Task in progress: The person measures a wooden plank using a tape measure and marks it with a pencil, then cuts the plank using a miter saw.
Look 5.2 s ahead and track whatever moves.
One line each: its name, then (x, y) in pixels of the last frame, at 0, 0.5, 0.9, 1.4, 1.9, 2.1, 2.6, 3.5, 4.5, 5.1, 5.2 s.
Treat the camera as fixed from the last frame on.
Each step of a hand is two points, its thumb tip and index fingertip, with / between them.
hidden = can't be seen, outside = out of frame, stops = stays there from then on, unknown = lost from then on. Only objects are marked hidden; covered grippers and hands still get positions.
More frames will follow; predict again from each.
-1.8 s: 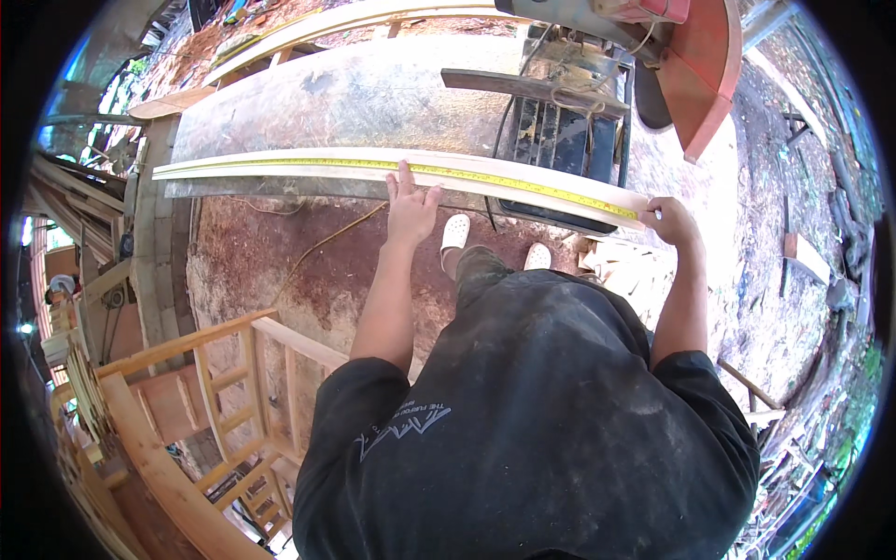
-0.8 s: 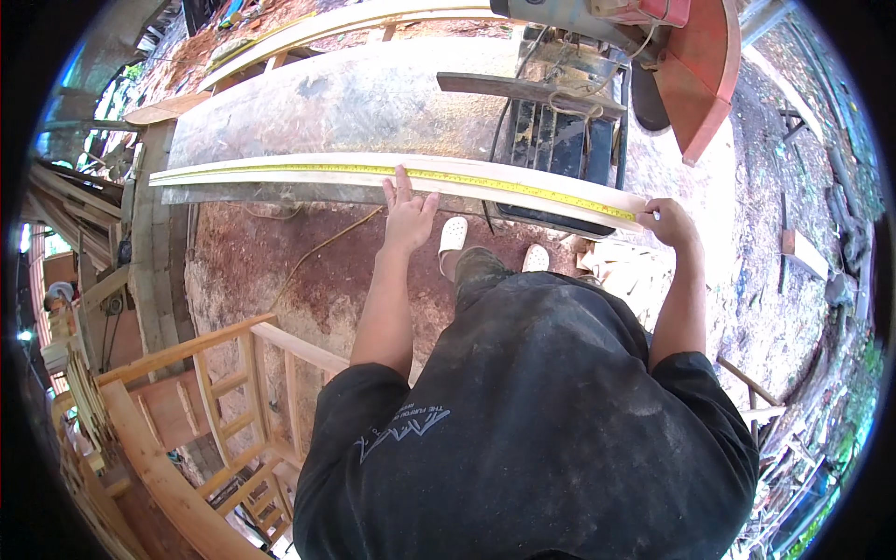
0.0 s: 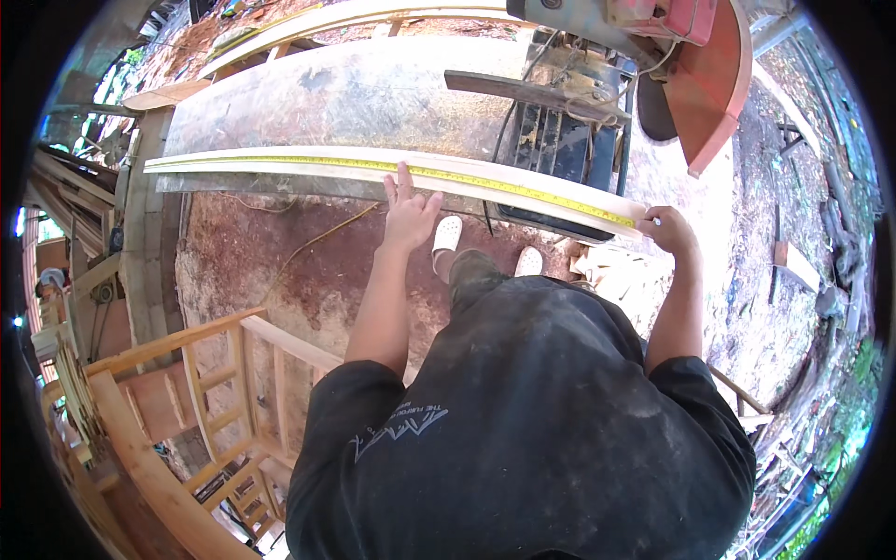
left hand: (438, 198)/(427, 202) (442, 205)/(421, 209) (442, 208)/(419, 208) (441, 209)/(420, 208) (441, 209)/(420, 208) (443, 209)/(421, 208) (434, 190)/(428, 197) (435, 188)/(436, 191) (428, 186)/(427, 186) (428, 190)/(418, 179) (428, 192)/(419, 180)

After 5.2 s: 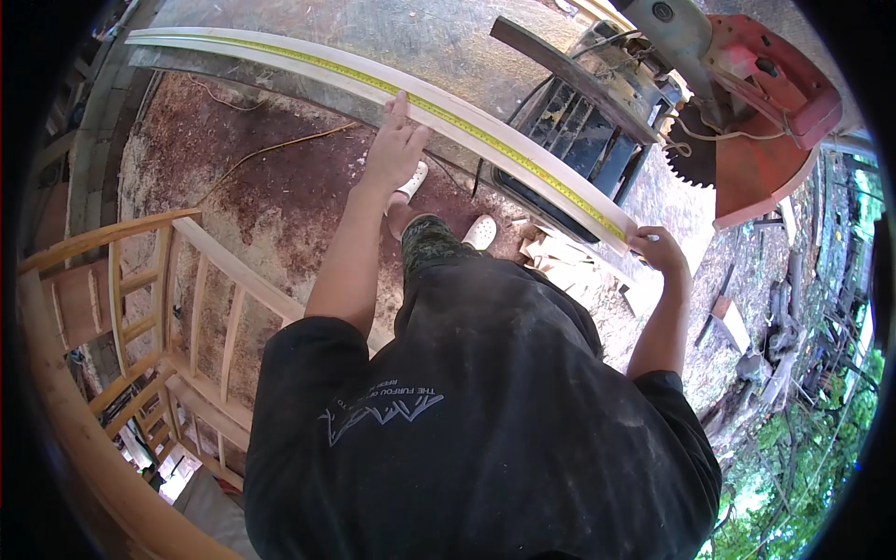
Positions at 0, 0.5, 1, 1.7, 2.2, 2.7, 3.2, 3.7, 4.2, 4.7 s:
yellow tape measure: (448, 118) (448, 117) (447, 118) (456, 125) (458, 125) (453, 124) (453, 124) (446, 119) (417, 105) (444, 117)
left hand: (426, 130)/(419, 115) (419, 133)/(410, 114) (417, 134)/(413, 126) (399, 94)/(414, 119) (403, 94)/(418, 118) (405, 93)/(421, 114) (404, 94)/(420, 115) (381, 99)/(406, 116) (385, 85)/(393, 103) (393, 86)/(392, 106)

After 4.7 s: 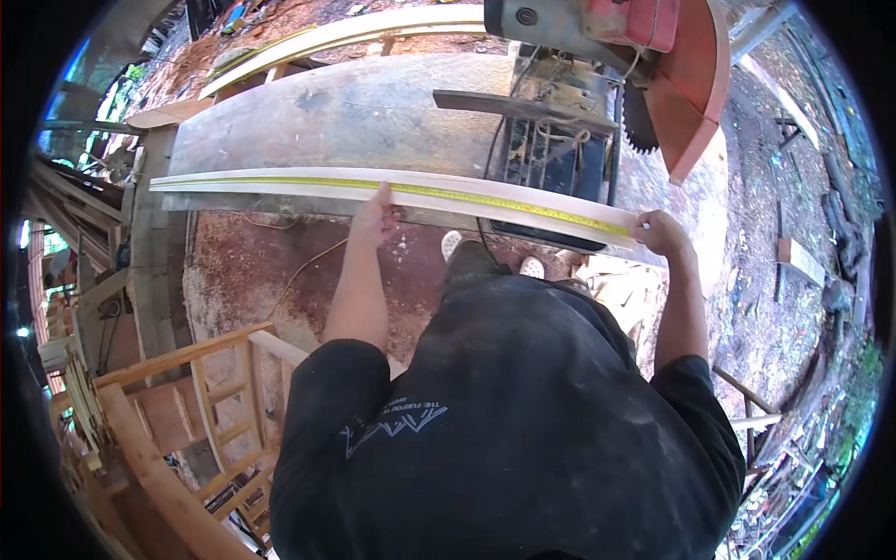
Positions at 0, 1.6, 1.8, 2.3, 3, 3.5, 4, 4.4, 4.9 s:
white marking pencil: (644, 227) (653, 239) (654, 244) (649, 235) (638, 227) stops
left hand: (386, 181)/(394, 196) (365, 188)/(375, 189) (362, 188)/(371, 190) (363, 184)/(375, 185) (361, 183)/(373, 184) (362, 180)/(375, 183) stops

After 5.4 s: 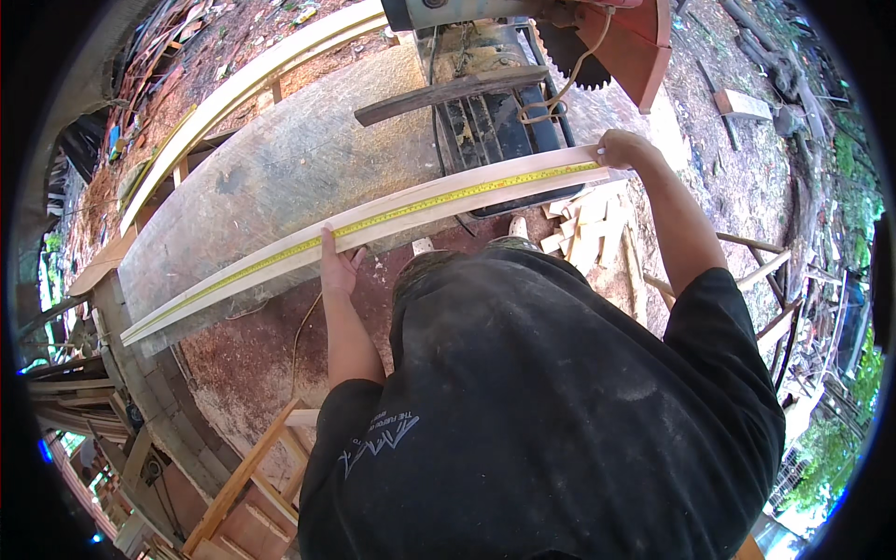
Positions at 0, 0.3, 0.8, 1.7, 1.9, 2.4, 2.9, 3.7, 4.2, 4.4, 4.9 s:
yellow tape measure: (395, 213) (395, 213) (394, 213) (393, 214) (393, 214) (393, 214) (393, 214) (343, 282) (313, 262) (283, 233) (282, 266)
white marking pencil: (601, 150) (600, 150) (600, 150) (600, 148) (601, 148) (601, 148) (600, 149) (649, 203) (470, 228) (468, 229) hidden
left hand: (323, 229)/(340, 224) (323, 229)/(341, 224) (324, 229)/(341, 224) (323, 229)/(340, 224) (323, 229)/(341, 224) (323, 229)/(341, 225) (322, 230)/(342, 225) (194, 313)/(195, 301) (207, 274)/(210, 266) (236, 225)/(240, 220) (182, 269)/(184, 259)
right hand: (595, 155)/(609, 156) (597, 156)/(610, 157) (601, 159)/(605, 155) (602, 158)/(609, 157) (601, 162)/(607, 156) (604, 161)/(607, 154) (602, 161)/(606, 155) (618, 227)/(618, 223) (451, 245)/(457, 242) (444, 239)/(454, 237) (578, 244)/(582, 240)

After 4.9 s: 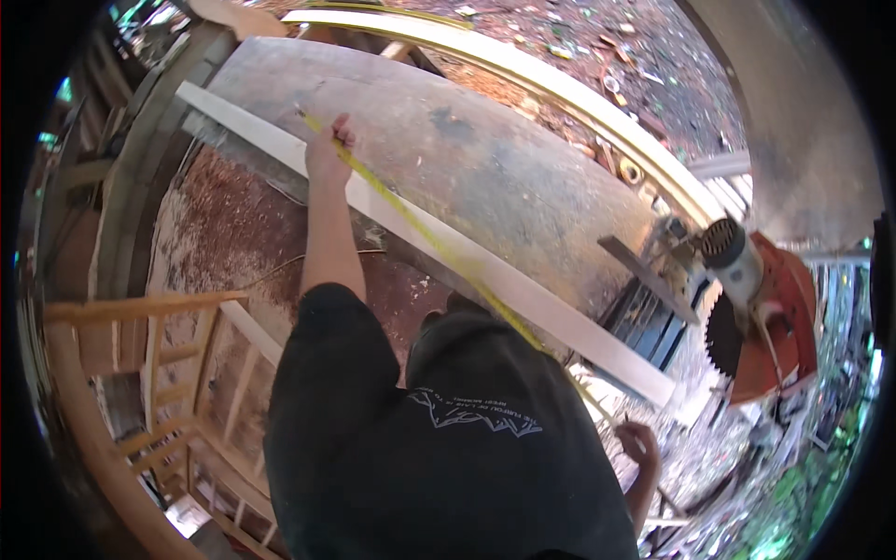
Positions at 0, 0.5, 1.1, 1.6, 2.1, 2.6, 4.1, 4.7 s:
yellow tape measure: (448, 255) (403, 219) (349, 205) (312, 193) (323, 185) (298, 166) (498, 277) (500, 288)
white marking pencil: hidden hidden (542, 302) (513, 276) (517, 276) hidden (621, 368) (653, 401)
left hand: (341, 129)/(355, 125) (433, 239)/(435, 246) (317, 176)/(326, 182) (276, 160)/(281, 159) (288, 151)/(293, 151) (366, 300)/(362, 300) (369, 207)/(360, 220) (276, 130)/(286, 127)
right hand: (617, 428)/(619, 427) (566, 366)/(566, 365) (525, 311)/(525, 319) (482, 284)/(483, 289) (486, 284)/(488, 289) (426, 224)/(428, 228) (624, 365)/(630, 366) (626, 393)/(621, 390)

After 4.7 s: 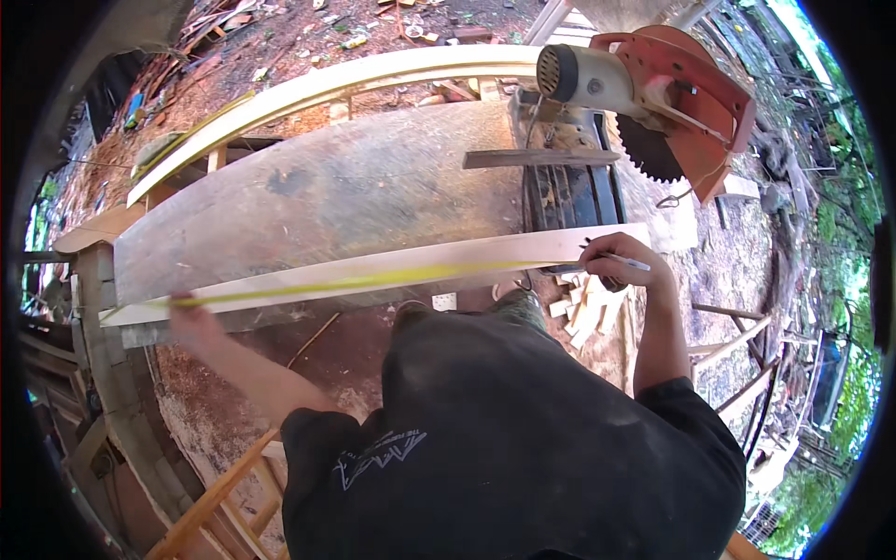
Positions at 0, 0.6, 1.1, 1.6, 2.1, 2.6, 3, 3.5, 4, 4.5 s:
long pale wooden plank: (392, 266) (392, 266) (392, 266) (392, 266) (424, 277) (433, 226) (438, 213) (426, 221) (448, 197) (461, 192)
yellow tape measure: (399, 277) (392, 272) (479, 251) (404, 149) (397, 151) stops
white marking pencil: (624, 260) (514, 259) (490, 260) (621, 294) hidden hidden hidden hidden hidden hidden
red miter saw: (658, 104) (658, 104) (658, 104) (658, 104) (658, 104) (658, 104) (658, 104) (658, 104) (670, 82) (648, 119)
left hand: (174, 295)/(179, 287) (211, 273)/(211, 277) (454, 229)/(462, 232) (419, 164)/(403, 149) (328, 266)/(304, 275) (376, 212)/(343, 224) (395, 196)/(360, 209) (431, 204)/(408, 196) (465, 212)/(457, 181) (482, 211)/(465, 190)
right hand: (591, 273)/(588, 273) (498, 278)/(506, 276) (472, 249)/(484, 254) (620, 259)/(614, 254) (638, 254)/(635, 255) (664, 211)/(659, 211) (681, 201)/(674, 201) (773, 198)/(765, 192) (669, 62)/(658, 46) (680, 143)/(680, 159)

